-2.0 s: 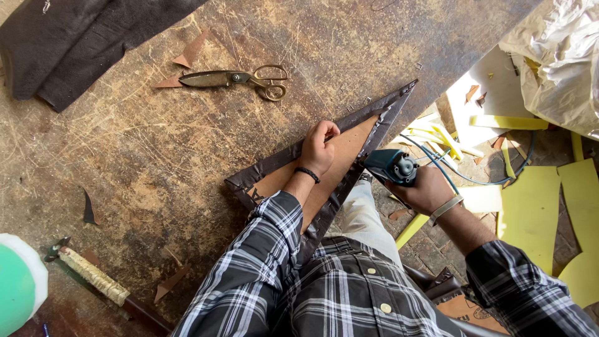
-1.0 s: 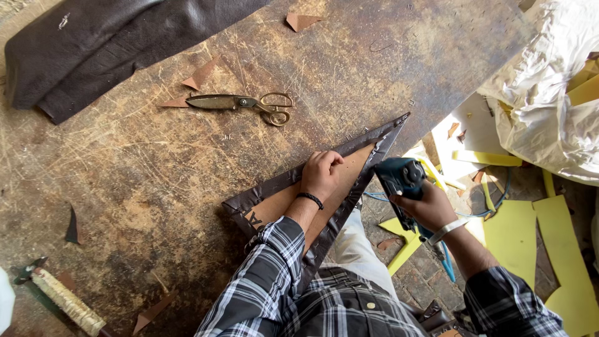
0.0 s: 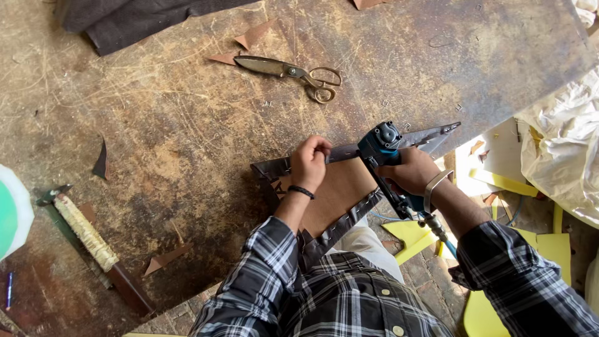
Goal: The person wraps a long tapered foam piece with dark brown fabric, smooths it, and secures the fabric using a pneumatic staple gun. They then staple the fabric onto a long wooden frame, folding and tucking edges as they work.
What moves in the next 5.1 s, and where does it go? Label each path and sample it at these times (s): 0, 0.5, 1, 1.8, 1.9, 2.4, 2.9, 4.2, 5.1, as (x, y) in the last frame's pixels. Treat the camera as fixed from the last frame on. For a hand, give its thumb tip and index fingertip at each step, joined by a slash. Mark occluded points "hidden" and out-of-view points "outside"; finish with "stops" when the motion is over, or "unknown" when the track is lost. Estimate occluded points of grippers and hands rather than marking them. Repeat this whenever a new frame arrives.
triangular board covered in brown leather: (337, 183) (298, 202) (267, 200) (598, 291) (572, 290) (407, 255) (291, 190) (410, 264) outside
blue pneumatic staple gun: (389, 161) (354, 180) (432, 186) (468, 82) (469, 87) (481, 89) stops
left hand: (316, 152)/(327, 147) (260, 162)/(250, 159) (206, 156)/(196, 150) (287, 252)/(256, 233) (301, 271)/(265, 252) (288, 299)/(274, 273) (199, 240)/(175, 235) (365, 158)/(340, 167) (495, 281)/(492, 271)
right hand: (378, 170)/(389, 176) (349, 183)/(356, 186) (436, 184)/(410, 174) (443, 100)/(449, 76) (439, 96)/(434, 84) (395, 129)/(386, 111) (382, 181)/(387, 166) (412, 257)/(418, 245) outside

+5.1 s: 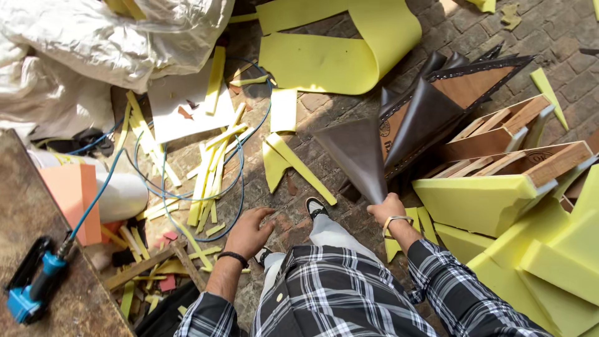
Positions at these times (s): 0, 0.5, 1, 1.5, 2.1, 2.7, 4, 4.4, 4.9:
triangular board covered in brown leather: (358, 154) (433, 120) (452, 64) (452, 64) hidden hidden hidden hidden hidden
blue pneumatic staple gun: (36, 279) (36, 279) (36, 279) (36, 279) (36, 279) (36, 279) (13, 298) outside outside
left hand: (273, 222)/(271, 210) (258, 206)/(259, 199) (251, 225)/(251, 220) (247, 234)/(245, 226) (226, 318)/(223, 308) outside outside outside outside
right hand: (368, 206)/(380, 202) (411, 166)/(416, 167) (369, 166)/(379, 175) (327, 195)/(335, 183) (253, 246)/(249, 231) (131, 308)/(116, 293) (85, 293)/(79, 293) (63, 283)/(57, 280) outside/(64, 336)

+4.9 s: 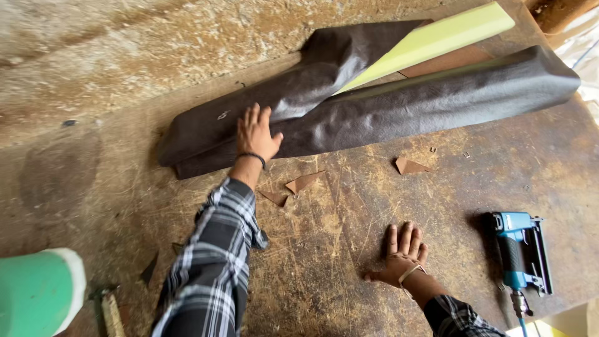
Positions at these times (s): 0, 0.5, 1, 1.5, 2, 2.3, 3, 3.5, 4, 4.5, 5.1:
blue pneumatic staple gun: (518, 249) (518, 249) (518, 249) (518, 249) (518, 249) (518, 249) (519, 239) (548, 205) (559, 189) stops
dark brown leather sheet: (290, 89) (301, 96) (361, 190) (396, 269) (392, 277) (353, 257) (352, 255) (364, 257) (369, 280) (384, 291) (375, 308)
long tapered yellow foam piece: (416, 49) (419, 48) (440, 84) (469, 129) (526, 186) (484, 224) (465, 216) (451, 243) (448, 257) (453, 271) hidden
left hand: (281, 135)/(267, 107) (279, 132)/(259, 93) (359, 263)/(313, 227) outside outside outside/(273, 304) (406, 300)/(389, 246) (395, 285)/(392, 249) (416, 296)/(398, 275) (408, 303)/(405, 298) (421, 325)/(419, 321)
right hand: (362, 277)/(393, 223) (361, 279)/(392, 226) (377, 280)/(403, 224) (426, 292)/(418, 262) (393, 304)/(391, 295) (375, 322)/(372, 314) (492, 279)/(510, 260) (580, 247)/(581, 230) (502, 194)/(515, 170) (529, 191)/(535, 191) (535, 210)/(536, 210)

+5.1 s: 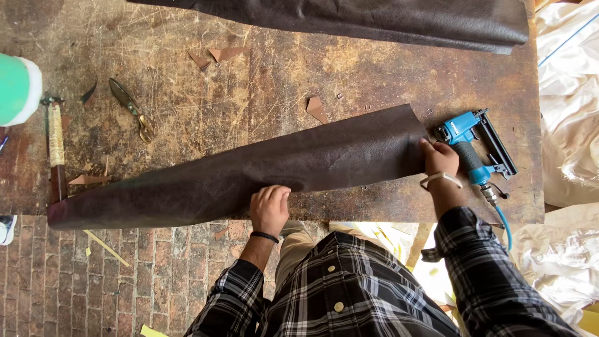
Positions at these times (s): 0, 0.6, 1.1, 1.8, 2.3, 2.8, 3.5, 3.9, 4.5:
dark brown leather sheet: (257, 173) (257, 175) (257, 178) (259, 183) (260, 172) (270, 161) (258, 158) (254, 159) (254, 154)
left hand: (285, 193)/(286, 190) (293, 198)/(296, 196) (293, 204)/(297, 199) (294, 209)/(296, 208) (203, 216)/(204, 214) (119, 211)/(118, 216) (119, 191)/(112, 197) (115, 189)/(109, 195) (196, 179)/(192, 159)
right hand: (419, 142)/(423, 144) (429, 148)/(433, 150) (426, 154)/(433, 153) (385, 161)/(377, 143) (263, 195)/(265, 164) (286, 158)/(295, 141) (296, 162)/(308, 140) (296, 164)/(306, 140) (210, 178)/(222, 153)

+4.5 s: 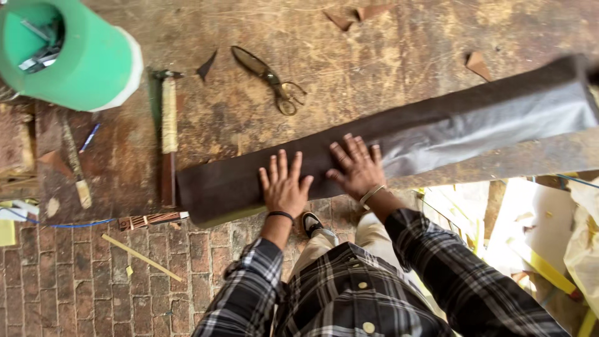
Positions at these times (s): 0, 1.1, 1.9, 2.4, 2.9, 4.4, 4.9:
dark brown leather sheet: (384, 145) (420, 158) (429, 169) (430, 160) (454, 168) (417, 158) (410, 152)
left hand: (312, 176)/(299, 154) (423, 161)/(409, 134) (418, 154)/(414, 136) (442, 156)/(430, 129) (530, 164)/(524, 133) (396, 160)/(362, 151) (314, 184)/(286, 177)
right hand: (331, 174)/(338, 145) (545, 142)/(550, 147) (596, 147)/(595, 136) (563, 140)/(564, 142) outside (517, 118)/(531, 95) (362, 174)/(355, 149)

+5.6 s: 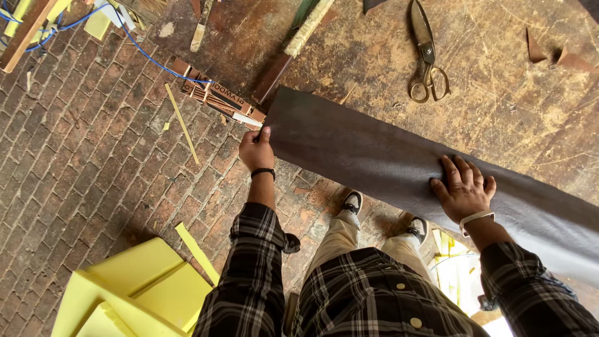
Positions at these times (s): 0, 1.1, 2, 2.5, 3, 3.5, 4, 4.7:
dark brown leather sheet: (468, 197) (508, 223) (491, 229) (495, 298) outside (472, 331) (435, 308) (422, 308)
left hand: (268, 130)/(265, 138) (457, 216)/(456, 177) (506, 267)/(546, 217) (434, 305)/(452, 252) (449, 331)/(446, 278) (457, 297)/(470, 278) (423, 274)/(452, 273) (433, 292)/(437, 251)
right hand: (433, 182)/(444, 158) outside outside outside outside outside/(476, 324) (429, 328)/(457, 298) (421, 326)/(425, 304)

